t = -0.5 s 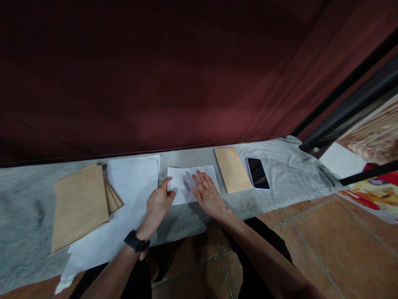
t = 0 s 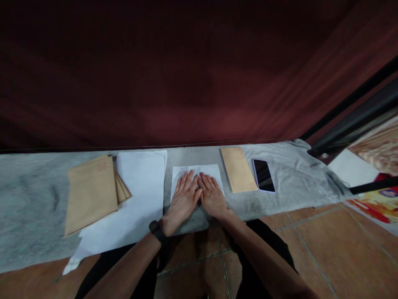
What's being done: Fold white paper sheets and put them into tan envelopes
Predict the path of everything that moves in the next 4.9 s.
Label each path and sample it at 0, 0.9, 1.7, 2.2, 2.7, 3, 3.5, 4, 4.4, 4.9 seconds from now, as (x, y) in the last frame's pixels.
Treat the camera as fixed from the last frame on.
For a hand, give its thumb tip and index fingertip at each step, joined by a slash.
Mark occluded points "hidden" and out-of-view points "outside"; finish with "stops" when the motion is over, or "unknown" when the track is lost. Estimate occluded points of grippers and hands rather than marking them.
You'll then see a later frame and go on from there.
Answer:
left hand: (197, 190)/(196, 176) (191, 189)/(183, 176) (195, 191)/(196, 175) (198, 187)/(193, 174) (197, 182)/(194, 172) (197, 183)/(199, 172) (193, 183)/(194, 171) (186, 183)/(181, 171) (196, 197)/(198, 181) (195, 197)/(192, 182)
right hand: (199, 191)/(197, 179) (206, 190)/(210, 176) (199, 193)/(201, 179) (206, 193)/(208, 179) (206, 183)/(205, 175) (199, 182)/(199, 173) (196, 179)/(197, 170) (203, 181)/(212, 169) (199, 193)/(201, 178) (205, 201)/(209, 185)

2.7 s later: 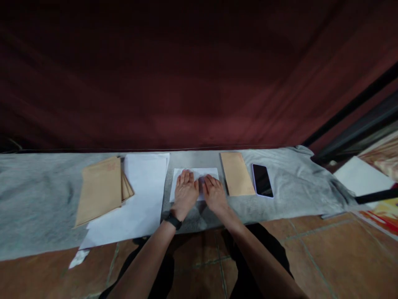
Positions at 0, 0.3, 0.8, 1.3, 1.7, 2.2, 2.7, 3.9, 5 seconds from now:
left hand: (196, 184)/(193, 174) (196, 186)/(198, 175) (192, 185)/(193, 174) (185, 185)/(181, 173) (193, 198)/(196, 183) (192, 199)/(190, 184) (187, 197)/(186, 182) (191, 187)/(191, 175) (195, 189)/(197, 176)
right hand: (204, 185)/(203, 178) (197, 184)/(198, 175) (194, 182)/(197, 173) (202, 183)/(211, 172) (196, 195)/(199, 180) (202, 203)/(206, 187) (206, 203)/(214, 186) (200, 189)/(203, 178) (196, 187)/(198, 177)

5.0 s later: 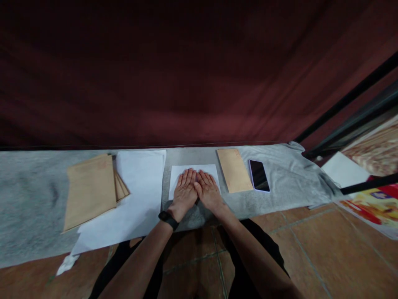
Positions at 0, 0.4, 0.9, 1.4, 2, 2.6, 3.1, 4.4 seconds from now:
left hand: (194, 186)/(195, 173) (192, 182)/(191, 170) (185, 182)/(182, 170) (194, 196)/(195, 181) (185, 194)/(182, 180) (192, 202)/(189, 187) (196, 201)/(199, 185) (195, 181)/(195, 170)
right hand: (196, 184)/(196, 174) (197, 181)/(200, 170) (203, 181)/(209, 170) (199, 198)/(199, 184) (207, 199)/(211, 183) (202, 204)/(206, 188) (198, 197)/(199, 182) (199, 180)/(199, 172)

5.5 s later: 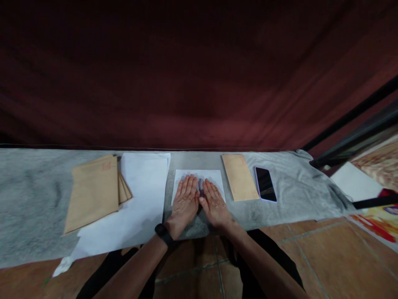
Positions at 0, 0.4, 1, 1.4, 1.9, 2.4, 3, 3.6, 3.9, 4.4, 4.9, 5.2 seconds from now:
left hand: (195, 194)/(195, 179) (197, 198)/(198, 183) (201, 200)/(199, 185) (199, 200)/(198, 185) (190, 194)/(186, 180) (196, 196)/(195, 181) (198, 188)/(200, 175) (192, 186)/(189, 173) (189, 185)/(184, 173) (196, 202)/(198, 186) (187, 194)/(182, 181) (184, 190)/(179, 177)
right hand: (202, 199)/(204, 183) (204, 202)/(208, 186) (207, 203)/(208, 187) (202, 207)/(204, 190) (208, 203)/(214, 186) (208, 196)/(211, 182) (201, 186)/(202, 176) (204, 186)/(212, 174) (206, 187)/(213, 174) (200, 202)/(202, 187) (209, 199)/(213, 185) (211, 200)/(215, 185)

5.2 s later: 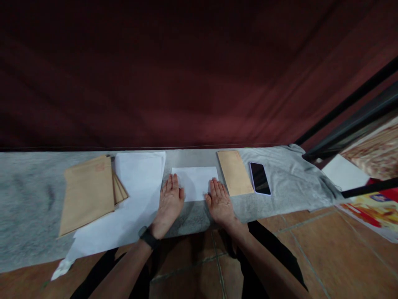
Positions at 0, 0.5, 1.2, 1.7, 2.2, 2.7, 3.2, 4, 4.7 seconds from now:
folded white paper sheet: (195, 184) (195, 181) (203, 172) (194, 185) stops
left hand: (180, 188)/(175, 175) (182, 182)/(170, 168) (194, 188)/(191, 177) (179, 190)/(171, 169) (186, 188)/(183, 173) (200, 198)/(194, 183) (191, 196)/(185, 180) (196, 194)/(198, 179) (192, 187)/(193, 175)
right hand: (207, 196)/(211, 182) (198, 202)/(202, 182) (218, 178)/(216, 175) (215, 187)/(215, 175) (196, 198)/(197, 184) (201, 197)/(200, 183) (205, 197)/(210, 182) (197, 191)/(198, 178) (197, 185)/(198, 174)

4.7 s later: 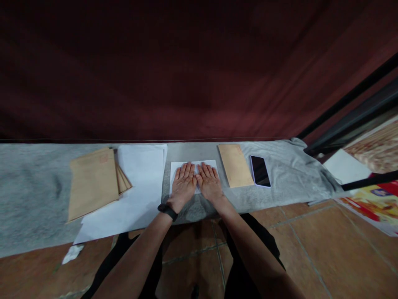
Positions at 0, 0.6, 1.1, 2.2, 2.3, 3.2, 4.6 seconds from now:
left hand: (193, 178)/(193, 167) (188, 178)/(184, 166) (183, 181)/(178, 168) (192, 193)/(189, 178) (192, 193)/(187, 178) (195, 193)/(198, 177) (189, 180)/(188, 168)
right hand: (197, 176)/(198, 166) (201, 177)/(207, 166) (206, 180)/(212, 168) (204, 196)/(208, 180) (205, 196)/(210, 179) (200, 192)/(200, 178) (199, 179)/(203, 167)

